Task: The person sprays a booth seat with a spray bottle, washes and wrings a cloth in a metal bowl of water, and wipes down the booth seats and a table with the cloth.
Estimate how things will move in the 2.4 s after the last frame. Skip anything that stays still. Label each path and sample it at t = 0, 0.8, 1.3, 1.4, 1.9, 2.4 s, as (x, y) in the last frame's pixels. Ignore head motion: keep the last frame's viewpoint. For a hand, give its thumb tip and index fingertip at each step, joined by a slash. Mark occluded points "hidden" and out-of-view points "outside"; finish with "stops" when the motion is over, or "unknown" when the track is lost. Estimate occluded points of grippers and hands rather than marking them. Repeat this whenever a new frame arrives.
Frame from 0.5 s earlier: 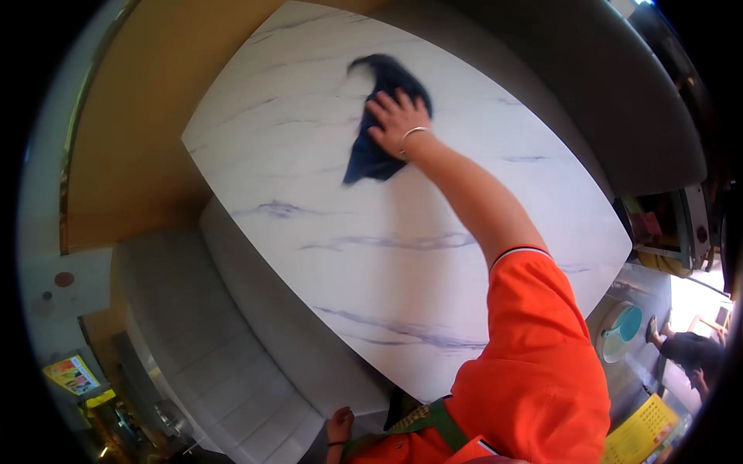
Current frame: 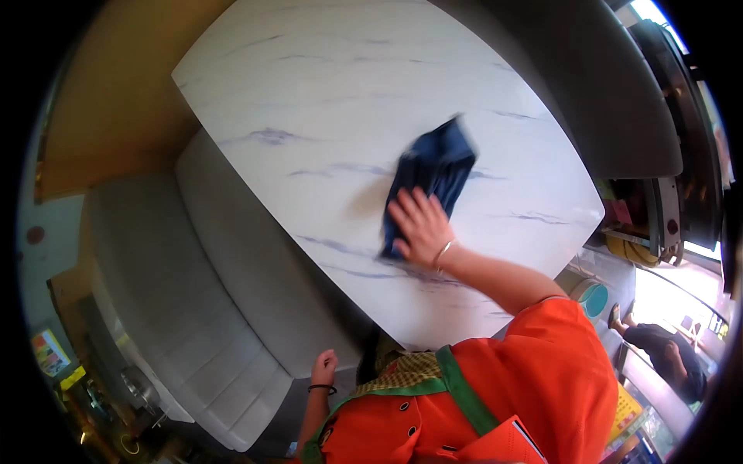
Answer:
dark blue cloth: (430, 183) (239, 153) (412, 325) (425, 327) (452, 102) outside
left hand: (336, 358)/(333, 353) (349, 395)/(347, 391) (314, 391)/(314, 387) (313, 396)/(314, 392) (296, 368)/(293, 364) (233, 317)/(237, 317)
right hand: (400, 241)/(396, 204) (245, 185)/(234, 159) (420, 362)/(416, 336) (424, 353)/(429, 326) (428, 75)/(454, 71) (267, 1)/outside

